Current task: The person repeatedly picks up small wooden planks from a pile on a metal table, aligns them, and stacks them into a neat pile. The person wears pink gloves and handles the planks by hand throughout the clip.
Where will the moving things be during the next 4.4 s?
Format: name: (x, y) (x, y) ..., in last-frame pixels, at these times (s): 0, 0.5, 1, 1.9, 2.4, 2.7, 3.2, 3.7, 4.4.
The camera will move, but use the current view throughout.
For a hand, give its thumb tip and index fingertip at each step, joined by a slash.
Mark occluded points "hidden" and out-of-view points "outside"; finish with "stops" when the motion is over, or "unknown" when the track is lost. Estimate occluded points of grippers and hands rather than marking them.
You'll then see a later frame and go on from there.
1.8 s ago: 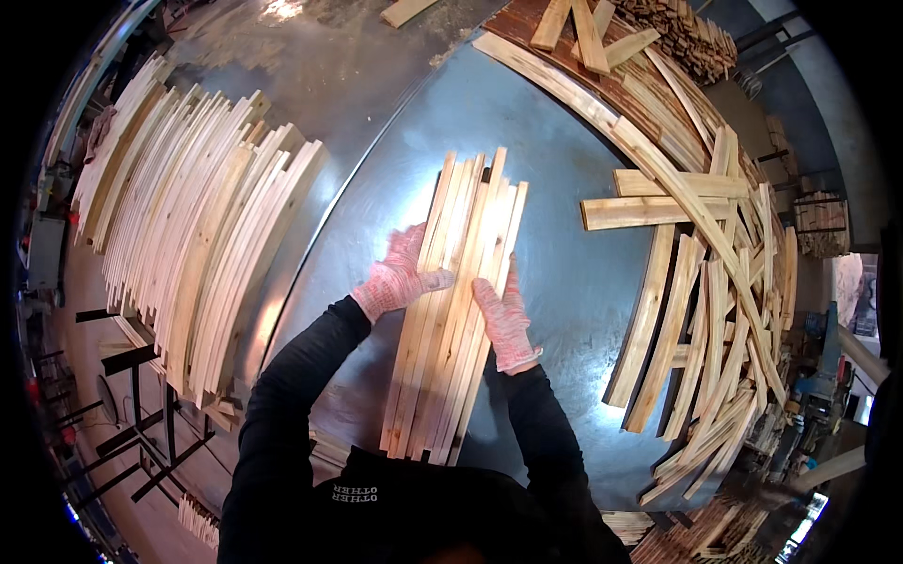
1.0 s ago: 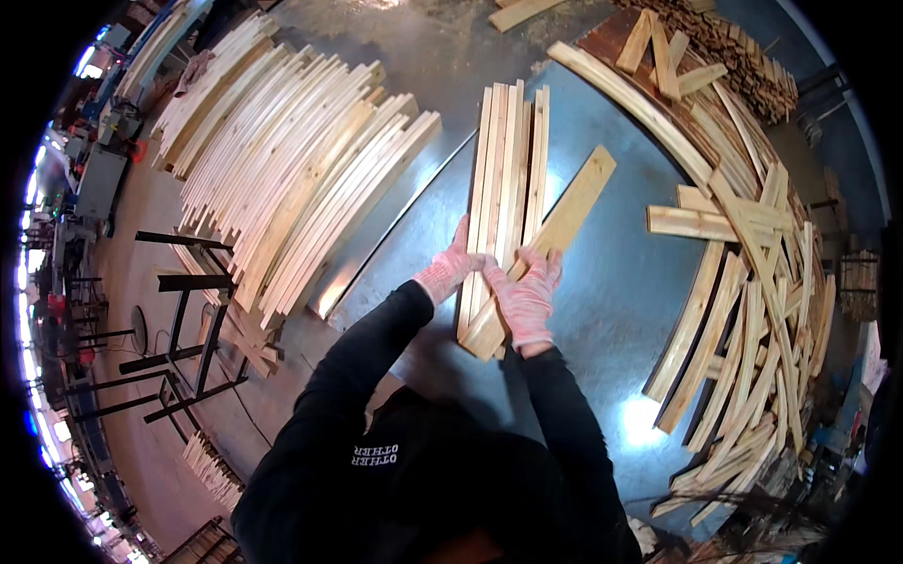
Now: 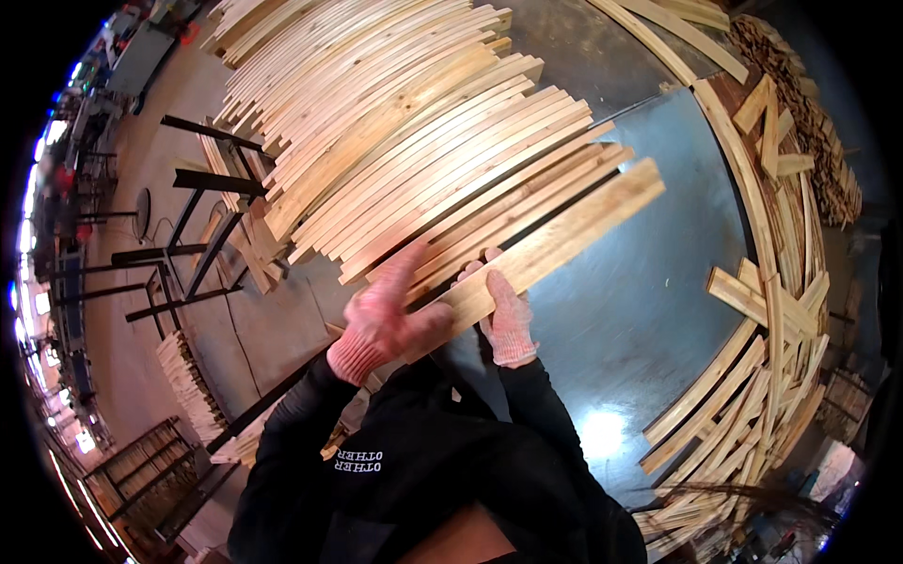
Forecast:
pale wooden plank: (543, 251) (438, 88) (428, 91) hidden hidden hidden hidden hidden hidden
knotty wooden plank: (642, 31) (642, 31) (642, 31) (605, 220) (579, 294) (567, 327) (581, 281) (755, 127) (755, 127)
reddish-grained wooden plank: (751, 197) (751, 197) (716, 159) (726, 291) (653, 353) (641, 374) (652, 370) (669, 363) (546, 259)
bark-marked wooden plank: hidden (749, 191) (708, 158) (723, 287) (646, 354) (633, 379) (634, 387) (649, 363) (649, 363)
left hand: (436, 308)/(420, 248) (330, 208)/(322, 186) (411, 49)/(391, 11) (737, 6)/outside (662, 262)/(650, 247) (608, 346)/(599, 326) (607, 338)/(601, 322) (665, 217)/(651, 170) (515, 248)/(540, 232)
right hand: (491, 276)/(493, 251) (654, 158)/(698, 144) (720, 215)/(740, 198) (700, 337)/(704, 336) (625, 363)/(612, 356) (609, 388)/(603, 384) (602, 413)/(622, 408) (610, 405)/(628, 400) (519, 257)/(530, 251)

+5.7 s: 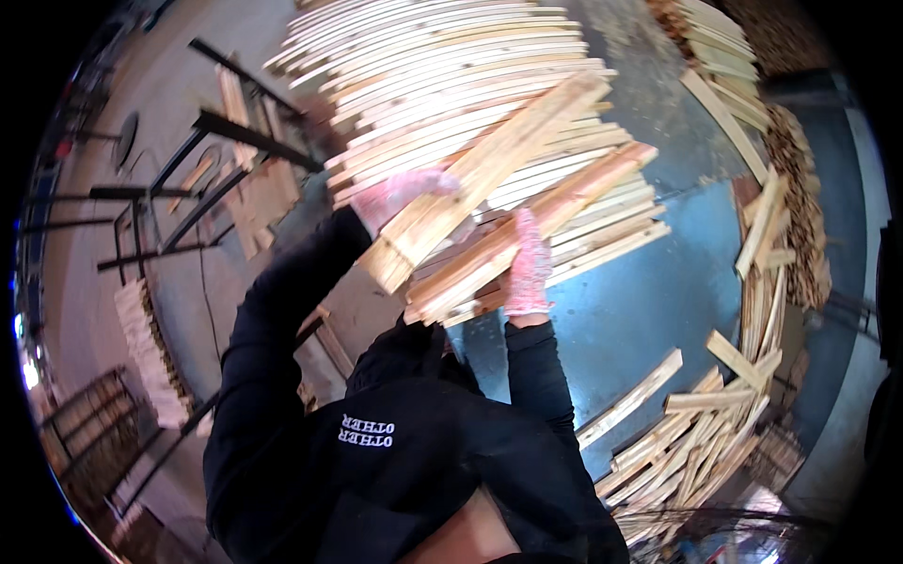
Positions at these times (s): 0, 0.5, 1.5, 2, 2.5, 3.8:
bundle of wooden planks: (480, 176) (497, 139) (522, 166) (525, 114) (495, 153) (520, 144)
reddish-grained wooden plank: (533, 230) (542, 207) (539, 227) (600, 205) (521, 137) (497, 175)
left hand: (455, 181)/(472, 176) (491, 164)/(467, 129) (520, 168)/(503, 144) (435, 168)/(448, 128) (418, 163)/(428, 152) (445, 174)/(431, 135)
right hand: (522, 214)/(516, 213) (518, 214)/(517, 192) (523, 222)/(524, 212) (574, 234)/(578, 225) (595, 221)/(576, 151) (464, 188)/(477, 186)

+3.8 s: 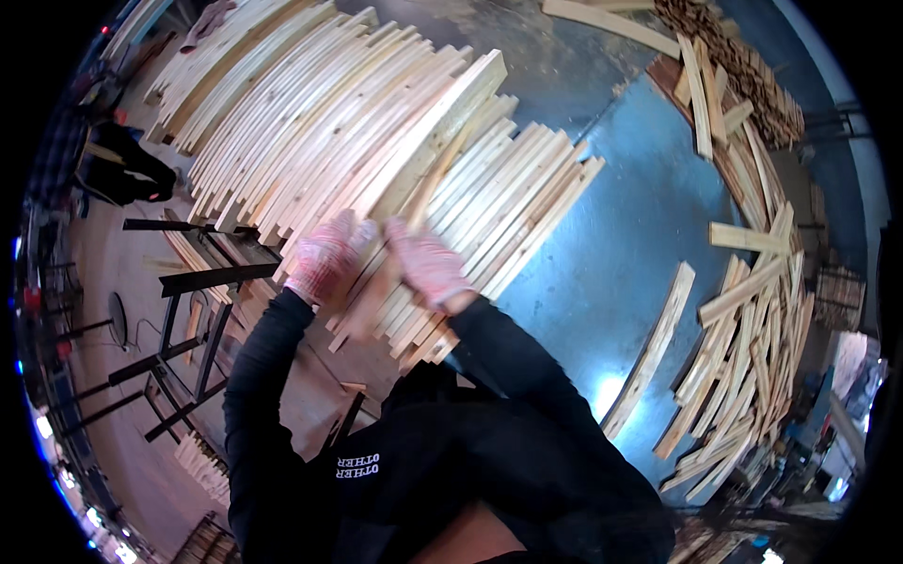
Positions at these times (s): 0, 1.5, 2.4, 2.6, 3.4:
bundle of wooden planks: (416, 176) (430, 189) stops
light wooden plank: hidden (746, 302) (671, 331) (675, 346) (656, 323)
light wooden plank: hidden (756, 235) (663, 323) (654, 332) (648, 320)
left hand: (371, 238)/(344, 211) (715, 245)/(726, 219) (644, 385)/(623, 372) (628, 368)/(623, 377) (618, 374)/(604, 363)
right hand: (392, 240)/(407, 229) (710, 338)/(732, 332) (646, 382)/(642, 364) (663, 392)/(639, 374) (617, 382)/(631, 363)

